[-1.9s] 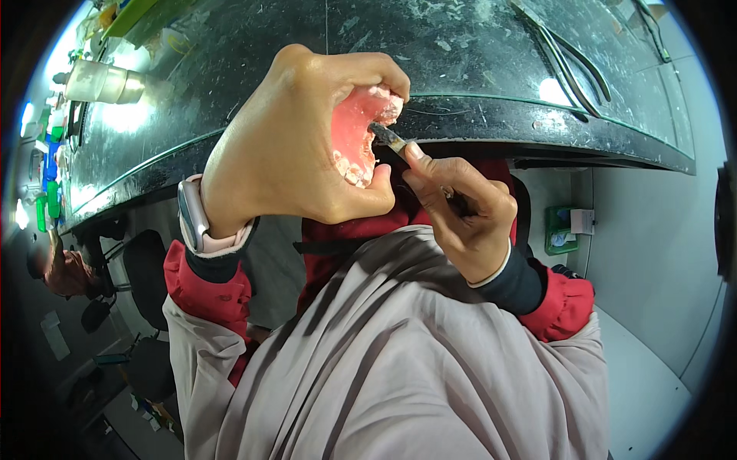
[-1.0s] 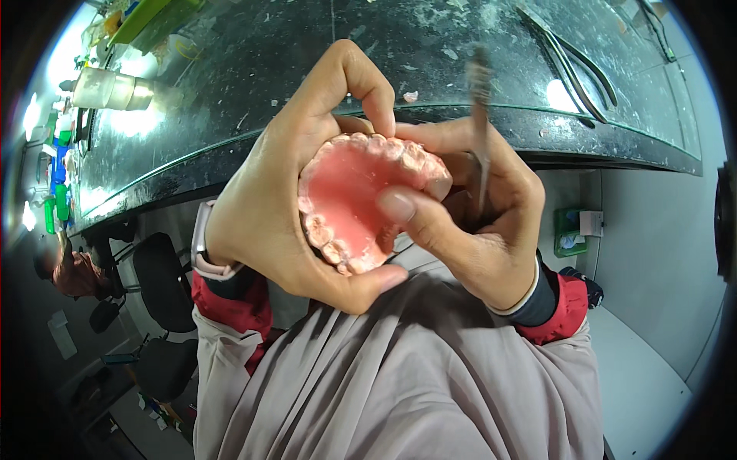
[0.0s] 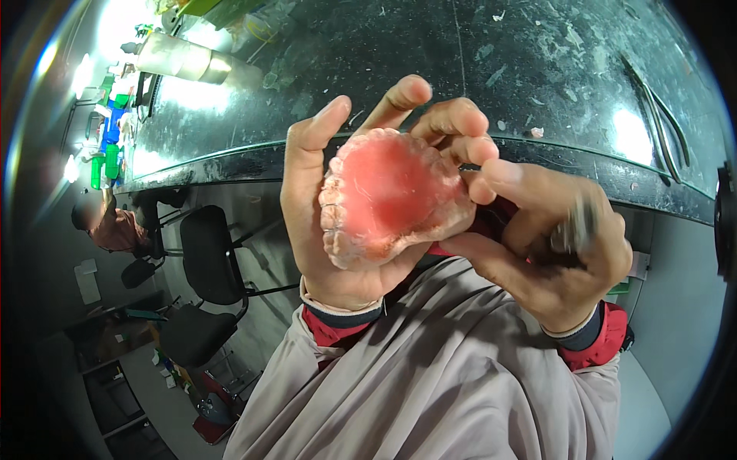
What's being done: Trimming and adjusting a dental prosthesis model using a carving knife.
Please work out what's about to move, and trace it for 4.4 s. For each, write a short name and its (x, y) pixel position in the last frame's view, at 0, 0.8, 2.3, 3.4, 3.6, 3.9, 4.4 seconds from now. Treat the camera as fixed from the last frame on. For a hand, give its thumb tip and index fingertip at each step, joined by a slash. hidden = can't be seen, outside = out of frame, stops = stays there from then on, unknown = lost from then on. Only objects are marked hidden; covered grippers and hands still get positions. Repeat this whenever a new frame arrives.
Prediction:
pink dental prosthesis model: (391, 198) (374, 174) (414, 199) (404, 182) (395, 175) (391, 175) (394, 182)
carving knife with wooden handle: (572, 228) (479, 251) (482, 235) (483, 216) (474, 220) (480, 222) (488, 225)
left hand: (331, 97)/(428, 88) (312, 112)/(394, 117) (370, 136)/(396, 158) (359, 135)/(385, 139) (336, 128)/(369, 133) (330, 130)/(365, 134) (333, 139)/(370, 140)
right hand: (459, 235)/(496, 155) (478, 265)/(478, 229) (502, 275)/(454, 210) (487, 231)/(442, 188) (476, 236)/(433, 187) (486, 243)/(445, 185) (492, 246)/(443, 192)

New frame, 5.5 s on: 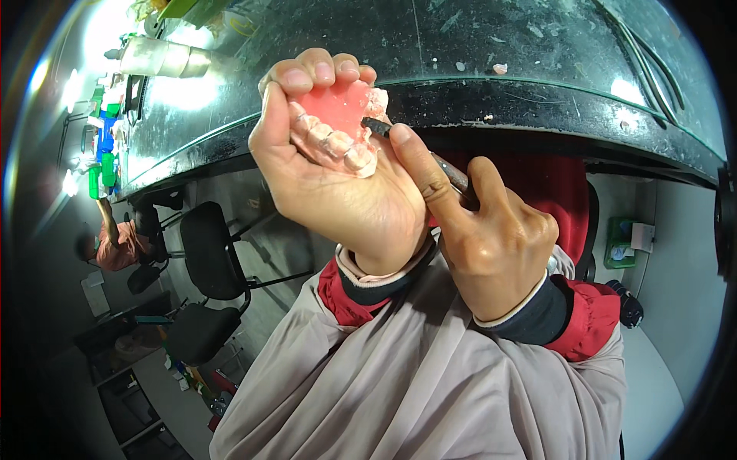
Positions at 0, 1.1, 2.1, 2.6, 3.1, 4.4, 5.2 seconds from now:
pink dental prosthesis model: (336, 123) (458, 206) (534, 184) (538, 184) (545, 183) (533, 157) (396, 76)
carving knife with wooden handle: (455, 177) (536, 236) (558, 215) (557, 217) (561, 215) (605, 247) (505, 160)
left hand: (266, 95)/(302, 86) (405, 155)/(455, 170) (540, 161)/(547, 183) (540, 155)/(552, 175) (537, 151)/(554, 167) (448, 71)/(551, 80) (350, 8)/(418, 26)
right hand: (463, 200)/(406, 135) (511, 231)/(511, 183) (542, 210)/(554, 210) (541, 211)/(548, 212) (546, 206)/(558, 214) (581, 238)/(601, 226) (469, 141)/(486, 166)

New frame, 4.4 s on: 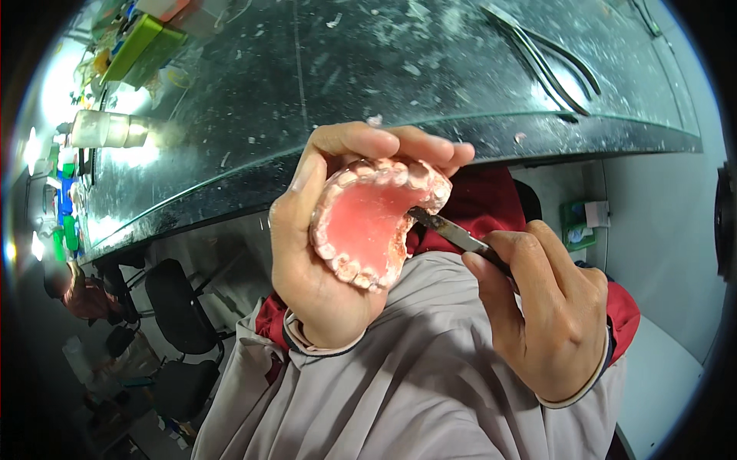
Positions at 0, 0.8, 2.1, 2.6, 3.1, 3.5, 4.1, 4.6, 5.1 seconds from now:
pink dental prosthesis model: (371, 221) (269, 162) (262, 188) (251, 183) (256, 190) (257, 176) (241, 162) (238, 162) (241, 157)
carving knife with wooden handle: (507, 262) (388, 205) (364, 222) (337, 225) (352, 223) (336, 232) (341, 243) (335, 240) (348, 228)
left hand: (286, 168)/(386, 140) (225, 108)/(285, 107) (252, 139)/(310, 145) (227, 148)/(286, 135) (238, 140)/(289, 155) (218, 134)/(281, 137) (171, 125)/(251, 92) (183, 127)/(253, 102) (189, 129)/(259, 98)
right hand: (479, 258)/(499, 244) (350, 196)/(376, 211) (331, 206)/(363, 245) (318, 201)/(330, 245) (323, 210)/(350, 239) (323, 194)/(350, 257) (349, 255)/(330, 268) (350, 235)/(325, 281) (349, 212)/(342, 269)

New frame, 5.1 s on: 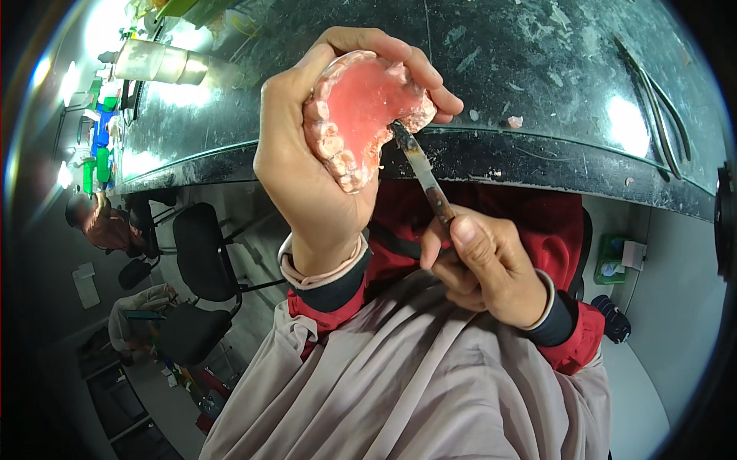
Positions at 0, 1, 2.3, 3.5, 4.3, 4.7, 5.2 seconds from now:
pink dental prosthesis model: (363, 117) (357, 108) (162, 164) (304, 115) (299, 152) (323, 173) (334, 195)
carving knife with wooden handle: (451, 225) (418, 291) (664, 265) hidden (506, 243) (486, 251) (448, 272)
left hand: (294, 65)/(400, 52) (323, 48)/(384, 29) (119, 142)/(135, 101) (252, 49)/(316, 20) (230, 114)/(318, 80) (254, 139)/(361, 102) (273, 154)/(347, 154)
right hand: (461, 210)/(429, 266) (428, 303)/(381, 352) unknown

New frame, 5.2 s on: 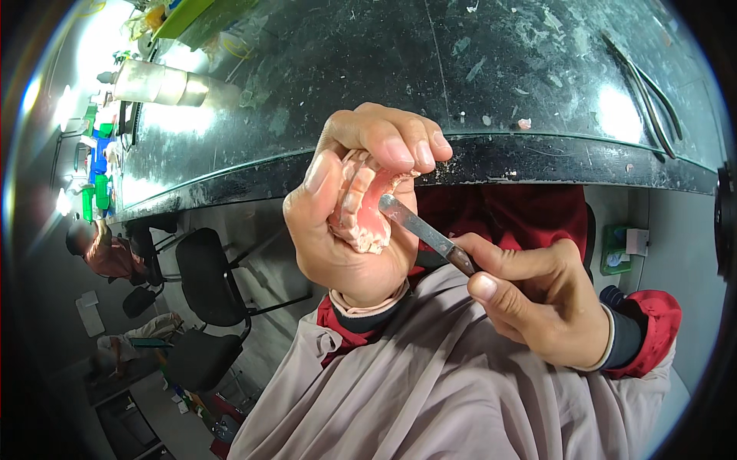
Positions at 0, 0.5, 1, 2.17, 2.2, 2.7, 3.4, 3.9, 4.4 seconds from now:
pink dental prosthesis model: (368, 200) (514, 266) (534, 258) (542, 288) (541, 291) (523, 247) (544, 232) (509, 230) (428, 224)
carving knife with wooden handle: (474, 270) (529, 402) (688, 278) (589, 357) (588, 356) (647, 302) (619, 247) (580, 247) (615, 252)
left hand: (302, 162)/(381, 158) (477, 182)/(552, 234) (454, 146)/(575, 207) (330, 247)/(565, 258) (325, 245)/(566, 258) (328, 149)/(556, 194) (529, 236)/(531, 135) (305, 186)/(509, 99) (318, 190)/(446, 143)
right hand: (470, 289)/(446, 246) (531, 427)/(499, 380) (668, 295)/(644, 313) (541, 316)/(562, 301) (540, 317)/(561, 301) (679, 349)/(653, 248) (526, 322)/(626, 245) (500, 324)/(591, 291) (596, 306)/(615, 261)

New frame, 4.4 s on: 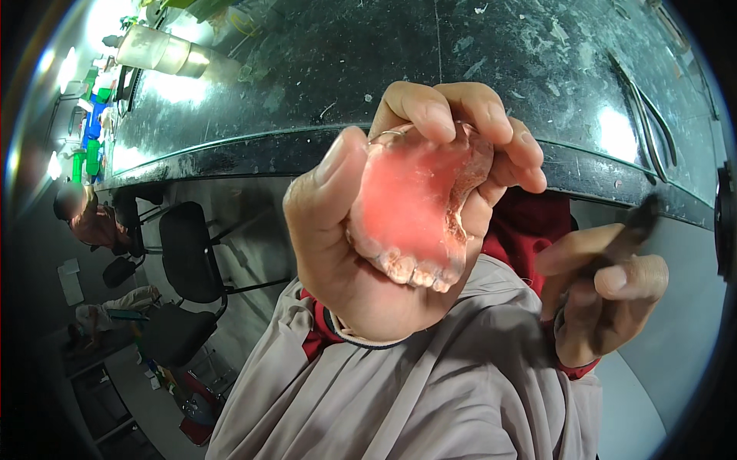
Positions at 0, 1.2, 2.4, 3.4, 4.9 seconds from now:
pink dental prosthesis model: (415, 205) (389, 180) (439, 192) (447, 172) (434, 179)
carving knife with wooden handle: (601, 262) (484, 298) (532, 274) (521, 285) (503, 237)
left hand: (307, 158)/(443, 126) (307, 187)/(370, 134) (400, 116)/(494, 180) (416, 86)/(481, 145) (414, 105)/(434, 142)
right hand: (577, 315)/(601, 269) (487, 303)/(450, 248) (503, 272)/(469, 261) (490, 280)/(484, 246) (476, 237)/(466, 200)

